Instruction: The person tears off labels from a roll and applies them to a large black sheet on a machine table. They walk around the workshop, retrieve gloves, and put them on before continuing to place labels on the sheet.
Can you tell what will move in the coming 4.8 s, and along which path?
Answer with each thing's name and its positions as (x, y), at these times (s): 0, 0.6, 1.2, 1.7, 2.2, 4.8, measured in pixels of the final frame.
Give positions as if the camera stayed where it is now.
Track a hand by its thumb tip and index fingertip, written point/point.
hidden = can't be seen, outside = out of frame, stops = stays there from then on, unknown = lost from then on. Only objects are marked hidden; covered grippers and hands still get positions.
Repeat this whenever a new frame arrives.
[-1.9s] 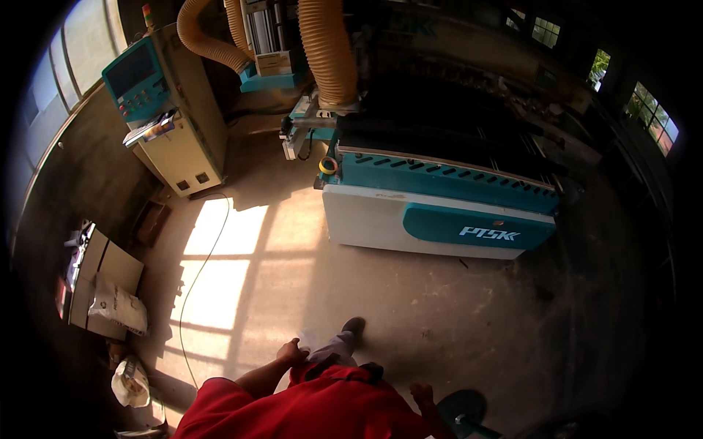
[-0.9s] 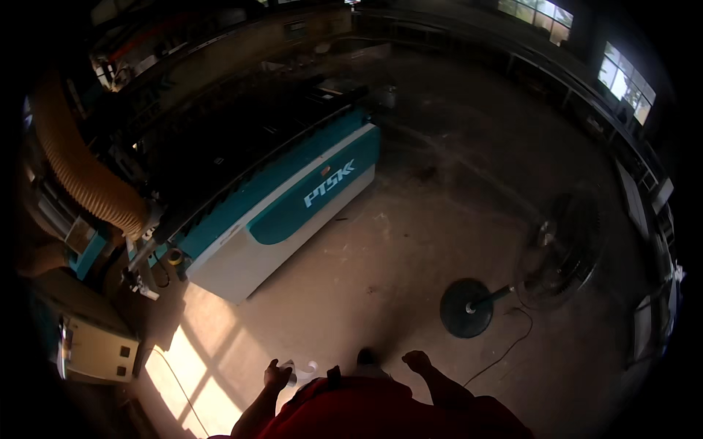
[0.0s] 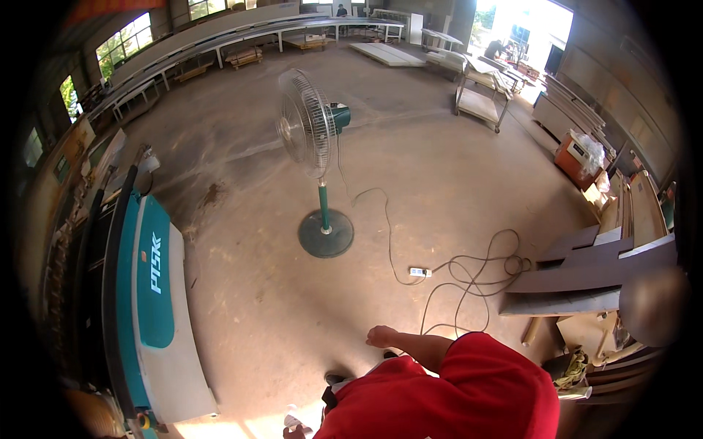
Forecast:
strip of white printed labels: (294, 423) (331, 404) (349, 406) (355, 400) (367, 399) (388, 435)
left hand: (299, 423)/(297, 421) (338, 409)/(322, 408) (348, 404)/(329, 406) (356, 394)/(335, 396) (368, 395)/(349, 401) (396, 438)/outside
right hand: (369, 346)/(373, 343) (427, 345)/(430, 344) (431, 337)/(433, 337) (444, 332)/(445, 333) (437, 326)/(441, 327) unknown

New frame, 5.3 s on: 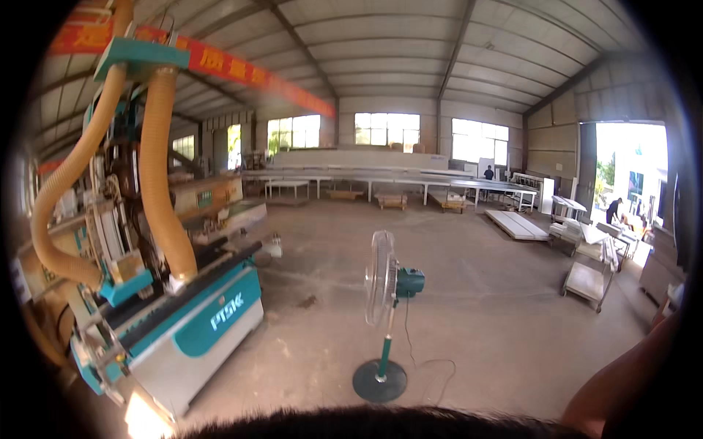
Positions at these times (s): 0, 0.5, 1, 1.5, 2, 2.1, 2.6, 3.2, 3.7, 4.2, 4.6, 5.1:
strip of white printed labels: outside outside outside outside outside outside outside (198, 434) (218, 389) (228, 370) (242, 321) (241, 315)
left hand: outside outside outside outside outside outside outside (201, 432)/(192, 432) (217, 379)/(207, 381) (228, 362)/(221, 364) (244, 316)/(238, 317) (244, 315)/(239, 318)
right hand: outside/(544, 422) outside/(428, 427) unknown

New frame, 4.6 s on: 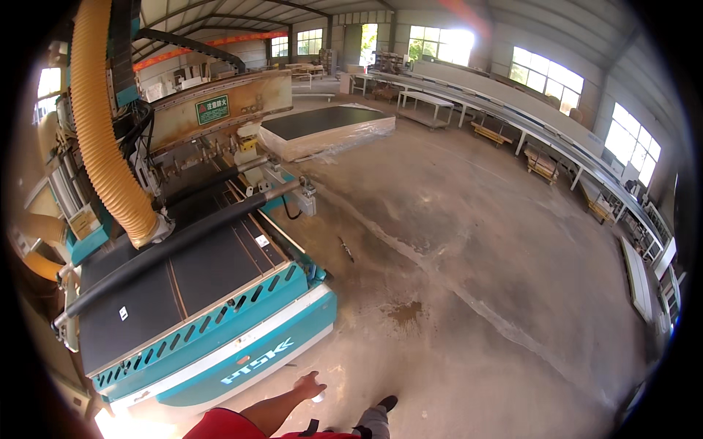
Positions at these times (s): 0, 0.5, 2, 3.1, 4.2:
strip of white printed labels: (317, 393) (322, 361) (363, 257) hidden (248, 157)
left hand: (324, 387)/(314, 373) (329, 366)/(317, 361) (358, 250)/(350, 256) (324, 183)/(318, 188) (249, 153)/(246, 160)
right hand: outside (458, 362)/(460, 364) (417, 213)/(416, 213) (342, 162)/(342, 164) (241, 138)/(241, 140)

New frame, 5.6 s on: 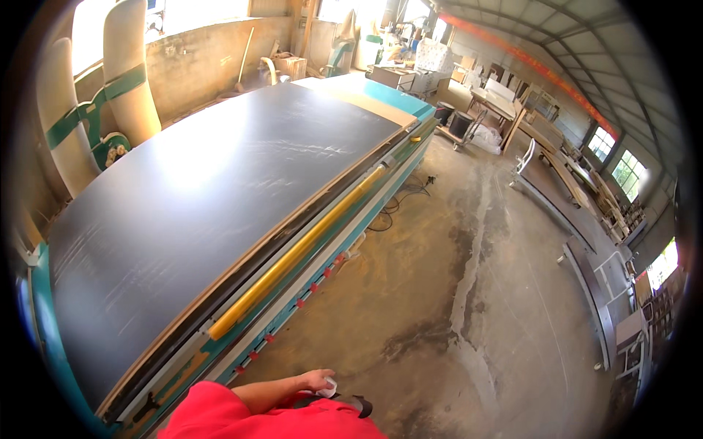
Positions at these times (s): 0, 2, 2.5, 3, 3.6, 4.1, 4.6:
strip of white printed labels: (328, 386) (317, 189) (321, 186) (316, 185) (282, 213) (312, 207) (441, 264)
left hand: (333, 387)/(333, 376) (317, 182)/(311, 194) (327, 179)/(323, 190) (316, 178)/(310, 186) (283, 204)/(276, 212) (316, 197)/(306, 210) (446, 262)/(444, 284)
right hand: outside (371, 130)/(371, 124) unknown

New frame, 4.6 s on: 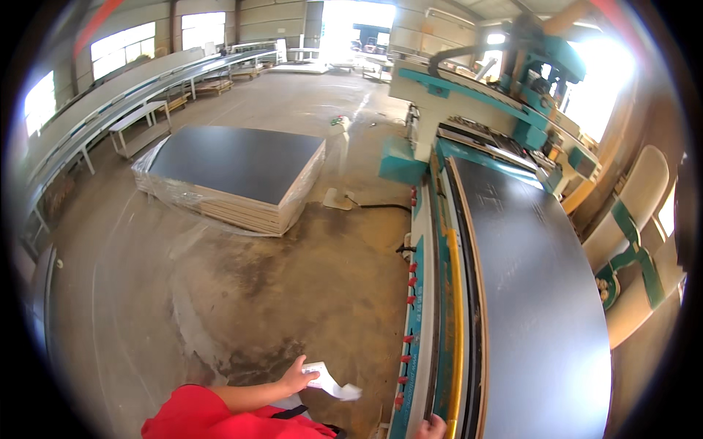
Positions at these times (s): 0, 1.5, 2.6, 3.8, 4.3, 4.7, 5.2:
strip of white printed labels: (321, 378) (280, 171) (321, 117) (344, 104) (353, 100) (355, 91) (356, 83)
left hand: (322, 373)/(308, 360) (282, 172)/(285, 173) (321, 116)/(322, 117) (341, 102)/(346, 105) (353, 98)/(356, 100) (356, 91)/(357, 93) (350, 83)/(351, 86)
right hand: (435, 425)/(441, 423) (286, 167)/(286, 173) (346, 126)/(348, 129) (340, 104)/(344, 107) (350, 101)/(356, 102) (352, 92)/(359, 88) (358, 82)/(360, 79)

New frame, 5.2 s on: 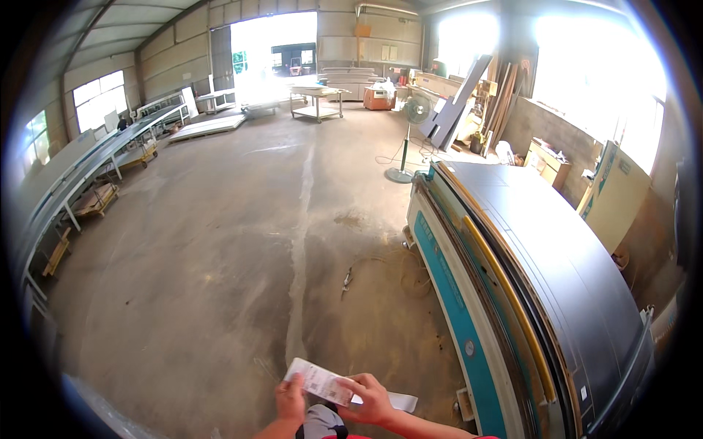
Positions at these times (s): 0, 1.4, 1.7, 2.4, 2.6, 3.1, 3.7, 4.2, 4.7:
strip of white printed labels: (324, 384) (371, 134) (409, 110) (469, 171) (483, 166) (508, 157) (502, 152) (506, 132) hidden
left hand: (296, 375)/(304, 377) (325, 122)/(325, 122) (382, 96)/(383, 94) (456, 122)/(456, 122) (473, 118)/(472, 119) (482, 124)/(482, 126) (487, 113)/(487, 113) (478, 105)/(477, 105) (476, 111)/(472, 109)
right hand: (342, 403)/(340, 379) (407, 150)/(406, 142) (443, 139)/(444, 131) (474, 170)/(475, 173) (472, 170)/(472, 174) (507, 155)/(509, 158) (502, 151)/(503, 155) (506, 131)/(508, 132) (501, 135)/(502, 137)

